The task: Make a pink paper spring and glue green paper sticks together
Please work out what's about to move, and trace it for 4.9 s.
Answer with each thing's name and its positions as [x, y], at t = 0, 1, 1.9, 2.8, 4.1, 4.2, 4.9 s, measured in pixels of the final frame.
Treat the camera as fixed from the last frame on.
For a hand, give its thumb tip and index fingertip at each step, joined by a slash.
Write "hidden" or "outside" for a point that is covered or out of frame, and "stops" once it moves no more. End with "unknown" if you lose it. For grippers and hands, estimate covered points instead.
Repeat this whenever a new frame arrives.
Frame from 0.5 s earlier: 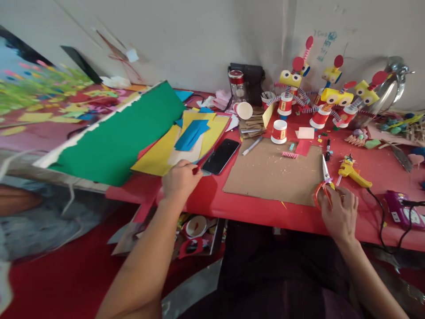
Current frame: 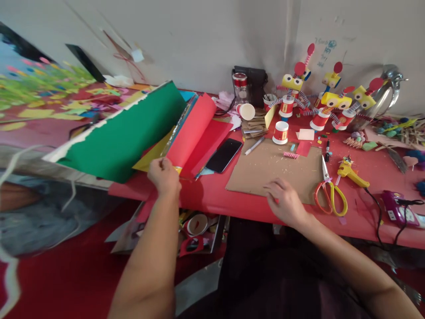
stack of colored paper sheets: [189, 141] [186, 139] [182, 137] [185, 135] [182, 142] stops
right hand: [270, 193]/[260, 189] [193, 156]/[192, 158] [203, 167]/[203, 172] [208, 163]/[204, 166] unknown

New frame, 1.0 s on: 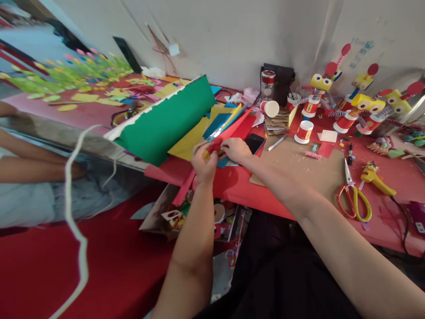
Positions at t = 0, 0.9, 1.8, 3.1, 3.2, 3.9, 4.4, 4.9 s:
light green paper sheet: hidden hidden hidden hidden hidden hidden [223, 154] [213, 158]
left hand: [212, 152]/[213, 146] [192, 153]/[191, 149] [192, 152]/[193, 149] [220, 151]/[222, 148] [222, 153]/[226, 148] [209, 148]/[210, 139] [203, 149]/[201, 143] [223, 153]/[217, 149]
right hand: [221, 147]/[218, 150] [229, 159]/[227, 164] [232, 156]/[228, 158] unknown

